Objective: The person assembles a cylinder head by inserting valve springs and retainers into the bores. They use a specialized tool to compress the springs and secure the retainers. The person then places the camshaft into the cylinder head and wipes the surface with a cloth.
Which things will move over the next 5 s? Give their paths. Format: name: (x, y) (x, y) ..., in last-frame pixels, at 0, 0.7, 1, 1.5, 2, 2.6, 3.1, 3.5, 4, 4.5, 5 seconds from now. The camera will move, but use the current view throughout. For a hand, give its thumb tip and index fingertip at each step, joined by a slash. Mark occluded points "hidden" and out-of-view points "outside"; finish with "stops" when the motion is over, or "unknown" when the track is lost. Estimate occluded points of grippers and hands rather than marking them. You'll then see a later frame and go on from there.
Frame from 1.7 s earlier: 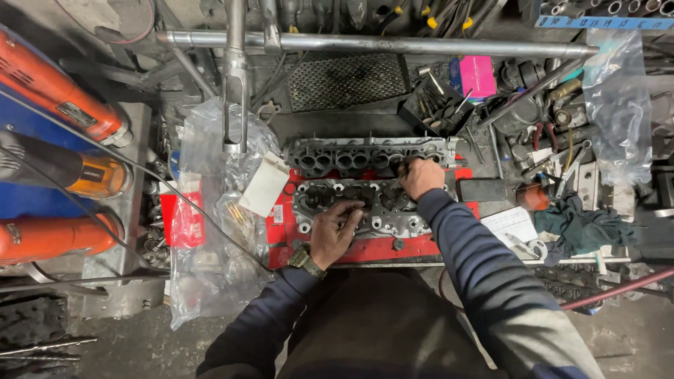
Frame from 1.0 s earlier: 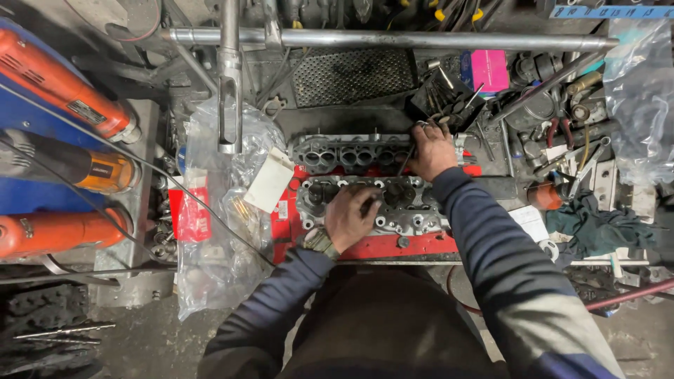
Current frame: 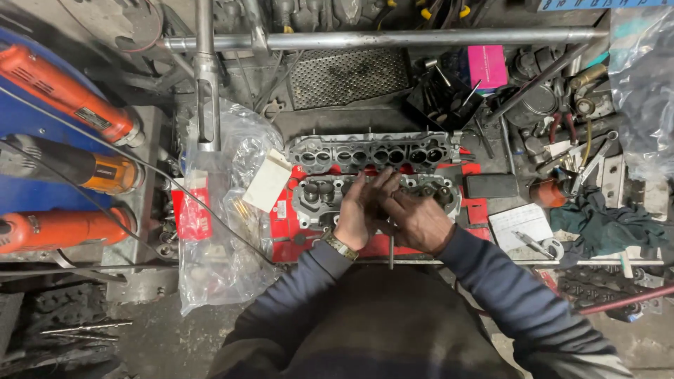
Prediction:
thin metal rod: (392, 248) (383, 188) (384, 187) (385, 186) (393, 170) (447, 192) (491, 209) (490, 223) stops
steel bucket tappet: (379, 197) (395, 157) stops
steel bucket tappet: hidden hidden hidden hidden hidden hidden hidden (416, 214) (385, 219) (374, 233) (367, 222)
left hand: (360, 171)/(390, 165) (353, 198)/(346, 162) (351, 204)/(348, 188) (354, 208)/(351, 196) (355, 210)/(351, 197) (372, 196)/(368, 173) (376, 192)/(373, 172) (414, 223)/(425, 200) (381, 234)/(387, 208) (367, 246)/(371, 219) (365, 240)/(364, 211)
right hand: (379, 223)/(381, 204) (390, 176)/(392, 158) (394, 169)/(388, 154) (394, 169)/(391, 151) (403, 158)/(400, 140) (494, 168)/(513, 193) (502, 224)/(518, 221) (421, 218)/(418, 206) (383, 239)/(389, 218) (374, 256)/(378, 227) (373, 235)/(373, 223)

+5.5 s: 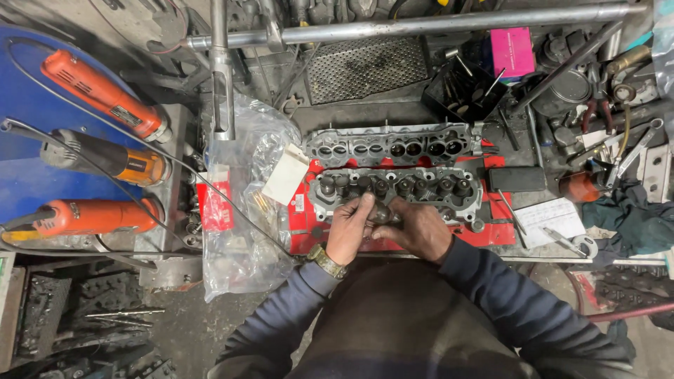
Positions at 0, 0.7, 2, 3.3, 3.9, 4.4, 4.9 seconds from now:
steel bucket tappet: (379, 214) (395, 165) (398, 141) hidden hidden (396, 145) (396, 145)
steel bucket tappet: hidden hidden hidden hidden hidden (365, 200) (363, 214)
left hand: (369, 195)/(373, 214) (357, 195)/(375, 203) (369, 225)/(370, 221) (369, 216)/(368, 207) (379, 178)/(373, 164) (346, 156)/(377, 142) (348, 220)/(374, 144)
right hand: (377, 235)/(392, 217) (399, 166)/(408, 164) (396, 149)/(404, 153) (395, 149)/(390, 122) (394, 162)/(402, 152) (368, 215)/(371, 188) (365, 223)/(370, 218)

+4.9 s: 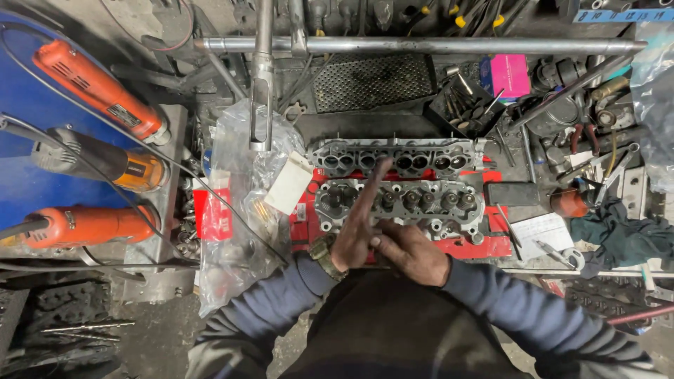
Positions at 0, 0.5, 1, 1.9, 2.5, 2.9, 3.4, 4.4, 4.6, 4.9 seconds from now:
steel bucket tappet: (374, 234) (386, 167) (376, 156) (376, 161) stops
steel bucket tappet: hidden hidden hidden hidden (364, 186) (369, 203) (364, 196) (354, 206) (356, 202) (357, 209)
left hand: (364, 242)/(388, 164) (309, 149)/(325, 147) (324, 194)/(319, 187) (359, 203)/(358, 184) (371, 196)/(365, 173) (365, 207)/(361, 186) (364, 209)/(359, 181) (348, 222)/(348, 204) (356, 224)/(349, 197) (346, 214)/(351, 202)
right hand: (370, 241)/(372, 235) (381, 183)/(387, 163) (372, 173)/(370, 153) (377, 168)/(385, 146) (365, 200)/(371, 180) (368, 212)/(366, 185) (362, 212)/(368, 187) (358, 228)/(359, 202) (363, 212)/(362, 199) (359, 226)/(363, 216)

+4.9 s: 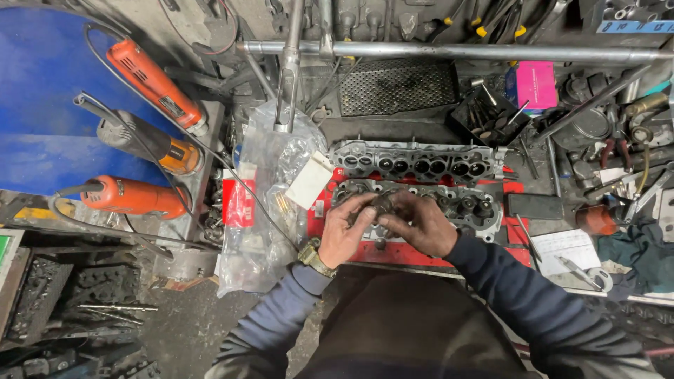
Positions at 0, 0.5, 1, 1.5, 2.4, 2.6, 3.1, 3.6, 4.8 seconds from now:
steel bucket tappet: (381, 205) (366, 216) (383, 164) (381, 162) hidden hidden hidden hidden (387, 164)
steel bucket tappet: hidden hidden hidden hidden hidden hidden hidden (349, 174) (369, 205)
left hand: (371, 209)/(376, 199) (365, 197)/(368, 223) (356, 193)/(349, 196) (355, 193)/(348, 192) (367, 201)/(359, 191) (366, 201)/(356, 191) (364, 199)/(355, 188) (357, 183)/(349, 167) (368, 219)/(362, 204)
right hand: (383, 221)/(386, 212) (377, 225)/(379, 216) (382, 167)/(395, 168) (378, 168)/(393, 171) (374, 166)/(383, 141) (376, 164)/(383, 140) (378, 165)/(382, 140) (369, 167)/(370, 152) (368, 225)/(375, 207)

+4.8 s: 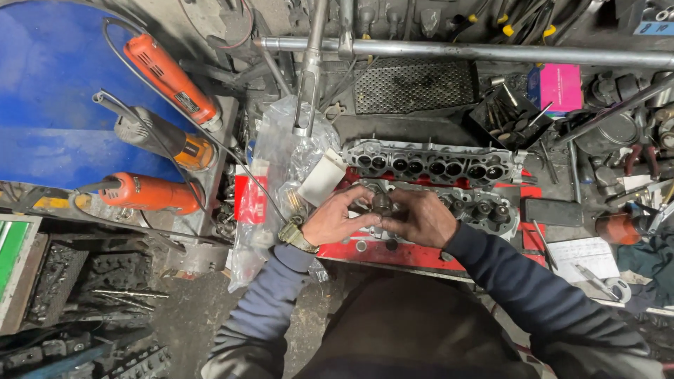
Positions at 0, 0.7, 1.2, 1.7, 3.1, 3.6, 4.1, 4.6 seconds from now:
steel bucket tappet: (381, 205) (389, 209) (391, 217) (391, 214) (392, 230) (398, 228) stops
left hand: (380, 219)/(374, 204) (392, 223)/(383, 203) (395, 230)/(389, 208) (393, 228)/(388, 204) (394, 234)/(391, 223) (399, 244)/(396, 223) (397, 243)/(395, 227) (402, 246)/(399, 221)
right hand: (379, 225)/(387, 207) (385, 224)/(389, 205) (389, 230)/(396, 213) (389, 225)/(390, 199) (392, 250)/(390, 223) (401, 244)/(398, 224) (405, 246)/(402, 225) (406, 246)/(406, 223)

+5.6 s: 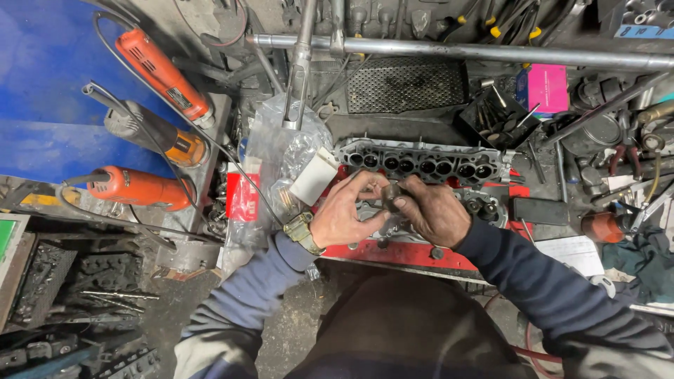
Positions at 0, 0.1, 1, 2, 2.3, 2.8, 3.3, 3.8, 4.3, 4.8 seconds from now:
steel bucket tappet: (391, 194) (387, 193) (370, 195) (354, 158) (353, 160) (354, 160) (355, 163) (361, 163) stops
left hand: (387, 217)/(388, 185) (383, 212)/(383, 185) (371, 201)/(369, 193) (356, 161)/(352, 156) (352, 162)/(346, 158) (355, 160)/(348, 162) (353, 162)/(341, 143) (349, 165)/(340, 145) (347, 184)/(349, 176) (357, 192)/(357, 188)
right hand: (399, 202)/(395, 190) (394, 200)/(390, 188) (373, 217)/(379, 204) (395, 241)/(394, 226) (398, 244)/(397, 227) (399, 247)/(397, 230) (398, 244)/(400, 228) (415, 243)/(417, 230) (528, 210)/(533, 204) (506, 208)/(511, 202)

